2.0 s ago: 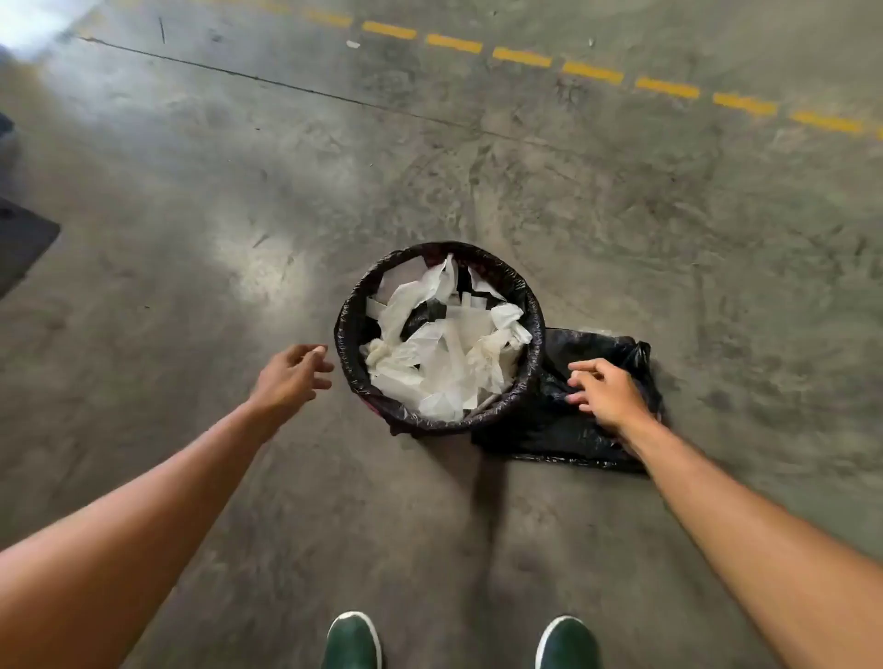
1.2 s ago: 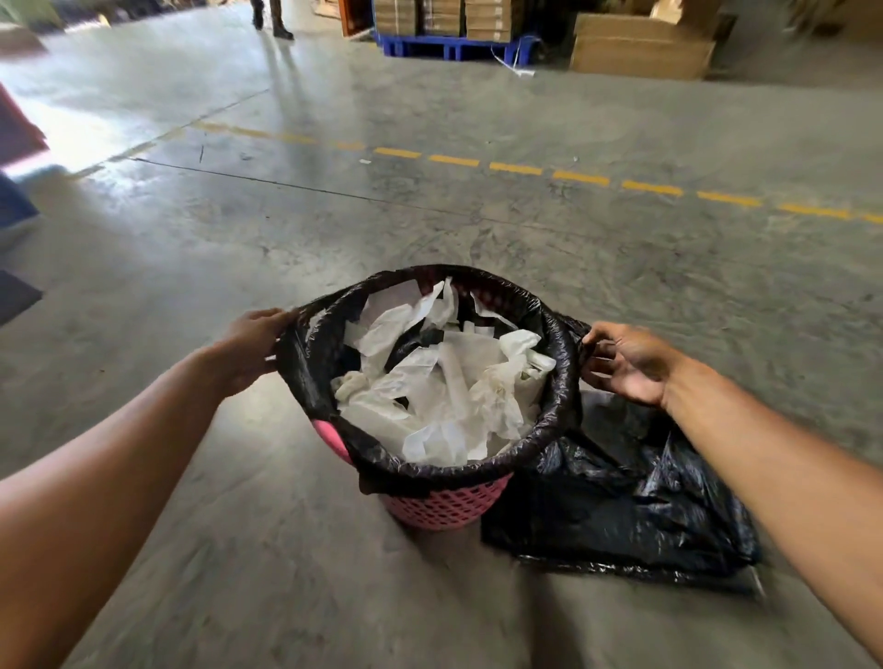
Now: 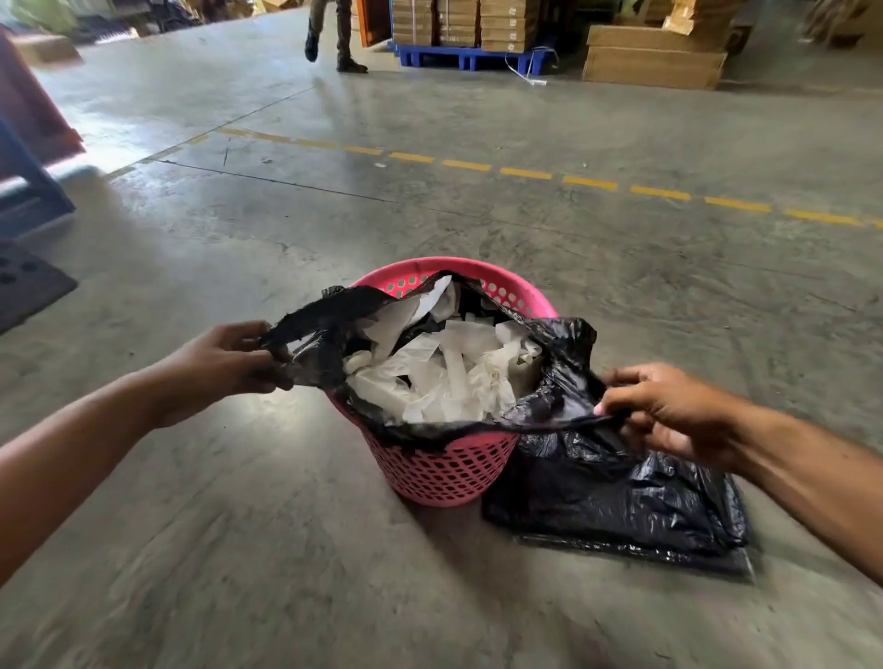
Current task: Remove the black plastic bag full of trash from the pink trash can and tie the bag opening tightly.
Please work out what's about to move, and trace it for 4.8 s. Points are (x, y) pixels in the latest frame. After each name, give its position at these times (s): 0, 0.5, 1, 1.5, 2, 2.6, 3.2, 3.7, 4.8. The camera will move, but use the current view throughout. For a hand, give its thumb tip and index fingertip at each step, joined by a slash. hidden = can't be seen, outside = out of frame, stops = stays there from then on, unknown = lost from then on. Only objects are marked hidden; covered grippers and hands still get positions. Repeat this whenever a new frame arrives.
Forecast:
black plastic bag full of trash: (441, 364) (442, 346) (445, 340) (445, 371) (446, 364) (440, 362) (442, 363) (447, 366) (443, 370)
left hand: (275, 362)/(286, 359) (328, 247)/(336, 258) (322, 214)/(332, 226) (472, 324)/(477, 292) (450, 265)/(460, 290) (438, 270)/(455, 283) (432, 296)/(439, 299) (442, 317)/(436, 327) (434, 286)/(429, 293)
right hand: (594, 413)/(584, 393) (537, 284)/(538, 286) (593, 213)/(590, 223) (430, 279)/(441, 280) (485, 270)/(463, 251) (471, 262)/(471, 264) (455, 280)/(460, 286) (462, 282)/(437, 277) (496, 288)/(489, 286)

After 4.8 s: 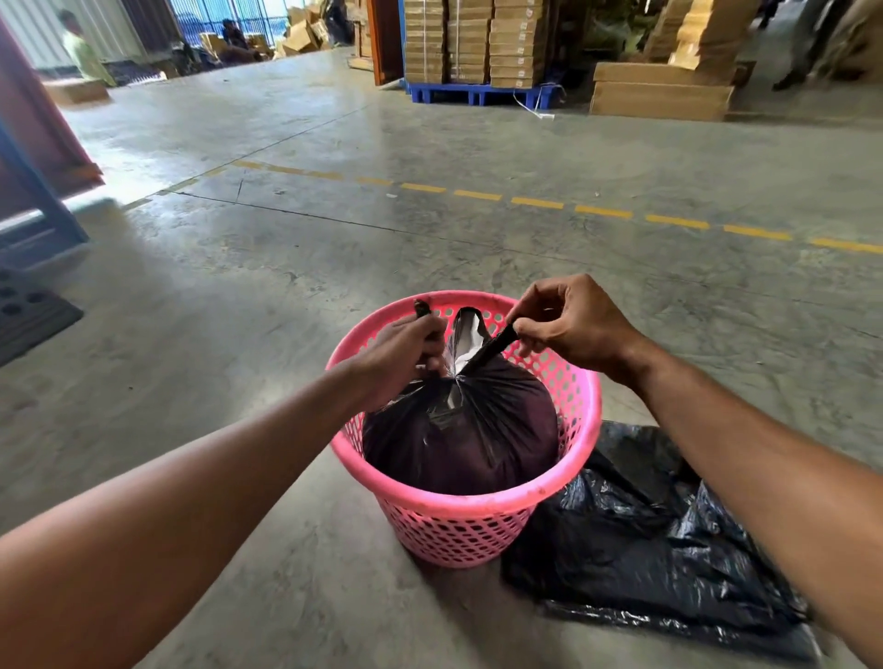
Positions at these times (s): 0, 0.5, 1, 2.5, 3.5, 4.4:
black plastic bag full of trash: (461, 421) (467, 424) (462, 427) (466, 433) (463, 396) (123, 227)
pink perforated trash can: (462, 448) (462, 448) (462, 448) (462, 448) (465, 458) (460, 431)
left hand: (451, 325)/(446, 334) (484, 357)/(487, 373) (450, 339)/(476, 351) (445, 388)/(458, 376) (450, 308)/(453, 296) (53, 0)/outside
right hand: (520, 328)/(512, 326) (506, 336)/(482, 312) (496, 378)/(492, 376) (477, 387)/(485, 384) (579, 375)/(584, 367) (574, 380)/(582, 366)

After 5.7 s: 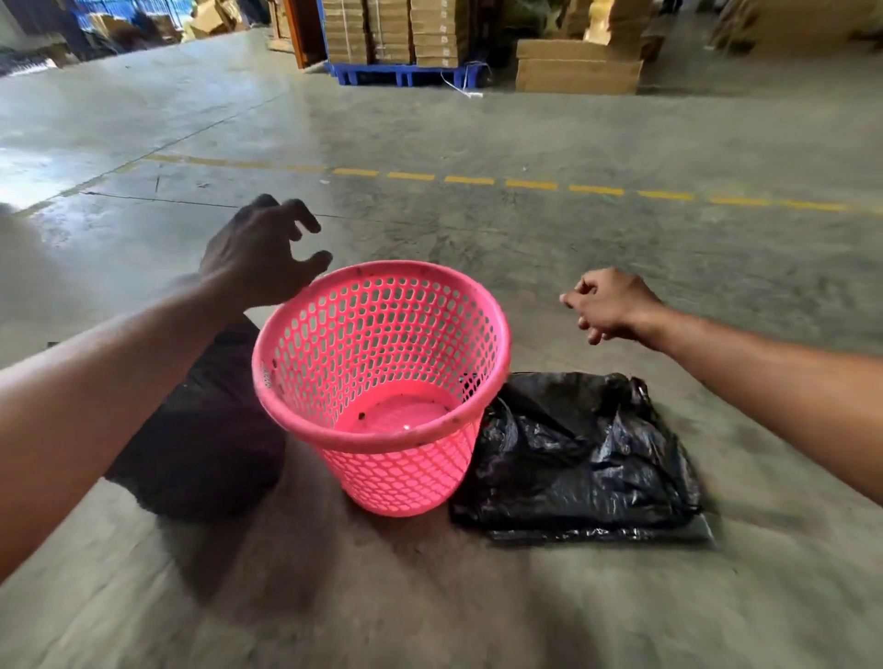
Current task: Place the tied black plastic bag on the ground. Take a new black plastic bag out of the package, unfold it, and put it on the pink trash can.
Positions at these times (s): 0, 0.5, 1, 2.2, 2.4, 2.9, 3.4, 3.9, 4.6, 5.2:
pink perforated trash can: (386, 386) (392, 384) (364, 380) (371, 388) stops
new black plastic bag: (577, 452) (579, 457) (570, 458) (761, 225) (752, 212) (495, 166) (299, 173) (347, 301) (347, 338) (349, 371)
left hand: (335, 259)/(321, 231) (315, 326)/(303, 281) (303, 315)/(290, 261) (632, 328)/(624, 340) (590, 300)/(587, 293) (278, 125)/(291, 128) (123, 74)/(148, 71) (283, 271)/(290, 260) (277, 324)/(263, 295) (221, 416)/(174, 409)
right hand: (560, 294)/(572, 309) (644, 493)/(690, 494) (637, 486)/(673, 486) (807, 136)/(788, 136) (785, 125)/(768, 131) (661, 80)/(665, 80) (406, 105)/(395, 87) (436, 268)/(444, 257) (433, 311)/(448, 298) (503, 376)/(492, 376)

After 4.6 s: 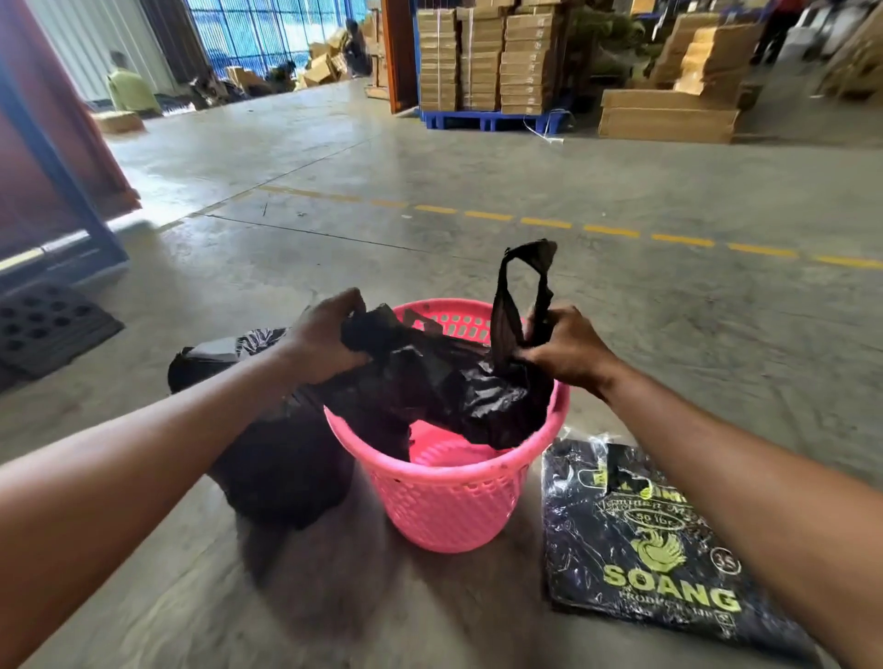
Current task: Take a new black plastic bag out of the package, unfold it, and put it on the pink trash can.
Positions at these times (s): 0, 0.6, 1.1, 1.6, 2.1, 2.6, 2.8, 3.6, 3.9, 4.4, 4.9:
pink perforated trash can: (447, 441) (447, 441) (447, 441) (447, 441) (447, 441) (447, 441) (447, 441) (447, 441) (447, 441) (449, 416) (452, 417)
new black plastic bag: (441, 379) (447, 411) (456, 446) (464, 446) (439, 448) (439, 433) (435, 449) (457, 405) (455, 401) (452, 408) (455, 400)
left hand: (370, 355)/(360, 327) (316, 437)/(282, 427) (242, 512)/(261, 488) (336, 473)/(387, 422) (272, 465)/(288, 429) (298, 472)/(298, 439) (287, 501)/(281, 407) (328, 332)/(334, 335) (365, 331)/(362, 327) (365, 311)/(364, 327) (362, 336)/(372, 324)
right hand: (513, 356)/(531, 346) (588, 434)/(578, 434) (628, 490)/(620, 462) (585, 409)/(607, 380) (621, 447)/(593, 437) (587, 453)/(615, 373) (608, 503)/(612, 391) (596, 360)/(585, 362) (571, 336)/(584, 352) (494, 346)/(502, 333) (511, 298)/(523, 308)

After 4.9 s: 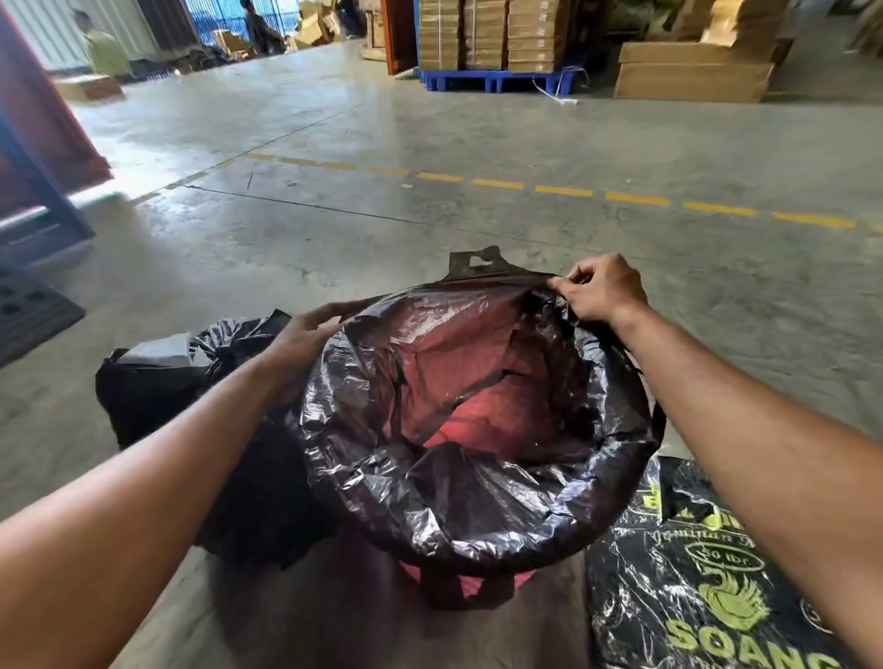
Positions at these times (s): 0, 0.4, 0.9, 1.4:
pink perforated trash can: (476, 441) (475, 443) (480, 450) (473, 459)
left hand: (354, 332)/(368, 315) (363, 372)/(366, 382) (355, 339)/(336, 354) (342, 391)/(353, 399)
right hand: (547, 279)/(563, 293) (540, 327)/(549, 337) (631, 323)/(629, 360) (592, 405)/(596, 428)

